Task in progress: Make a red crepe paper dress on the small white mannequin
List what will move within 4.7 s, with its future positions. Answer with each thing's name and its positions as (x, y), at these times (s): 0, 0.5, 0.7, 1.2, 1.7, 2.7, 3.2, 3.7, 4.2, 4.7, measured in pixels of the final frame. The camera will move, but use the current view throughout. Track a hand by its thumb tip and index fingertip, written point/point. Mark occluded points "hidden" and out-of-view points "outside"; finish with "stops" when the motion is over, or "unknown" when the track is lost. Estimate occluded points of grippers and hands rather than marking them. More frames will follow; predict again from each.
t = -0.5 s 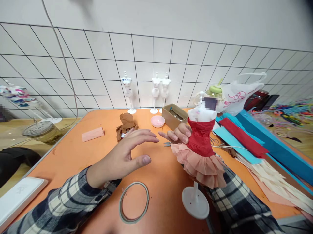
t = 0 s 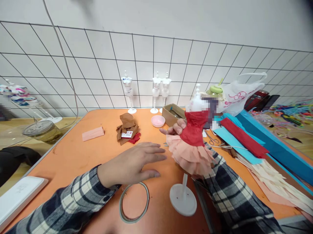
small white mannequin in red and pink paper dress: (192, 138) (145, 139) (138, 151) (138, 153) (145, 152) stops
thin roll of white tape: (134, 201) (134, 201) (134, 201) (134, 201) (134, 202) (143, 174) (140, 174) (132, 164) (113, 140) (107, 149)
right hand: (190, 131)/(176, 133) (151, 141)/(153, 143) (146, 150)/(145, 154) (144, 158)/(136, 150) (144, 230)/(143, 202) (151, 177)/(149, 171) (152, 176)/(152, 176) (151, 196)/(148, 200) (152, 179)/(142, 171) (157, 166)/(145, 160)

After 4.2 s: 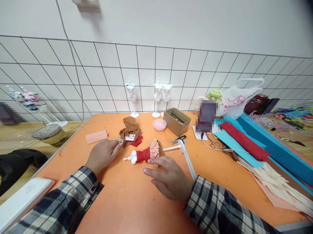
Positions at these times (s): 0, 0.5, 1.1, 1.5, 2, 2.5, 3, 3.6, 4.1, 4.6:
thin roll of white tape: (117, 142) (113, 150) stops
small strip of white tape: hidden hidden hidden hidden hidden (142, 166) (145, 164) (153, 176) hidden hidden
left hand: (122, 145)/(120, 148) (135, 157)/(131, 168) (144, 165)/(148, 178) (145, 166)/(147, 179) (144, 164)/(146, 177) (142, 163)/(146, 178) (145, 165)/(145, 180) (152, 176)/(151, 193) (154, 181)/(153, 195) (154, 188)/(154, 199)
right hand: (155, 181)/(146, 173) (159, 168)/(148, 162) (159, 169)/(146, 166) (158, 171)/(145, 167) (155, 181)/(144, 164) (161, 178)/(142, 167) (159, 179)/(146, 160) (153, 177)/(152, 152) (182, 119)/(184, 106) (182, 124)/(182, 115)

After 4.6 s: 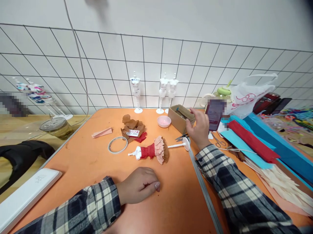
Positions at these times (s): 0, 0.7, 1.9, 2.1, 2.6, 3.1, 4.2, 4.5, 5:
small white mannequin in red and pink paper dress: (152, 151) (154, 150) (150, 157) (151, 156) (149, 158) (149, 157) (154, 155) stops
left hand: (160, 184)/(159, 194) (147, 165)/(147, 154) (151, 162)/(154, 158) (151, 162)/(155, 157) (150, 164)/(153, 160) (150, 163)/(152, 151) (153, 159)/(154, 158) (153, 160)/(155, 154) (153, 160)/(156, 154)
right hand: (189, 121)/(189, 111) (171, 158)/(169, 141) (156, 163)/(149, 152) (159, 168)/(148, 160) (161, 166)/(152, 162) (159, 163)/(152, 160) (165, 159)/(156, 153) stops

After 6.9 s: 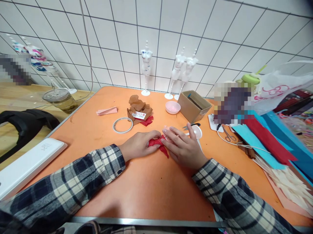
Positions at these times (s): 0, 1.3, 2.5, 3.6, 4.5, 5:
small white mannequin in red and pink paper dress: (160, 140) (163, 140) (166, 142) (164, 141) (175, 143) (168, 144)
left hand: (159, 145)/(161, 140) (159, 145)/(160, 144) (161, 151)/(163, 148) (164, 149)/(165, 139) (173, 162)/(174, 146) (163, 146)/(164, 145)
right hand: (168, 147)/(162, 141) (169, 159)/(170, 154) (170, 144)/(168, 147) (167, 143)/(166, 131) (190, 125)/(186, 125) (184, 125)/(180, 125)

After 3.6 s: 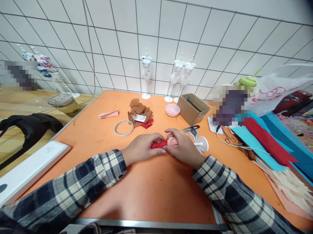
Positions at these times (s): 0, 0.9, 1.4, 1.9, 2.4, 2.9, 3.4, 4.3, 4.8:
small white mannequin in red and pink paper dress: (163, 143) (175, 145) (167, 146) (168, 146) (166, 143) (167, 145) stops
small black thread snips: (191, 129) (185, 127) (183, 124) (176, 137) (172, 145) (170, 149) stops
left hand: (164, 151)/(164, 141) (173, 164)/(173, 148) (163, 147)/(164, 147) (161, 143)/(164, 146) (161, 143)/(164, 145) (163, 145)/(165, 148) (163, 146)/(164, 149) (164, 146)/(166, 149) (166, 146)/(167, 150)
right hand: (166, 145)/(166, 133) (190, 127)/(185, 127) (183, 127)/(179, 127) (175, 142)/(171, 137) (175, 149)/(171, 143) (170, 154)/(170, 148) (170, 155)/(170, 153) stops

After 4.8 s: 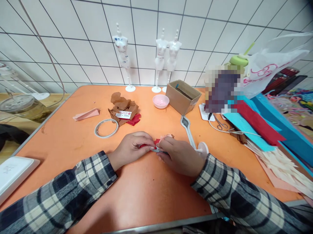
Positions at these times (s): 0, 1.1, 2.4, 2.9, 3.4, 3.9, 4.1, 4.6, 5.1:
left hand: (154, 146)/(155, 149) (155, 146)/(155, 147) (155, 148)/(155, 150) (156, 148)/(157, 151) (156, 148)/(157, 151) (157, 149)/(157, 151) (156, 149)/(156, 151) (156, 149)/(156, 151) (155, 142)/(150, 143)

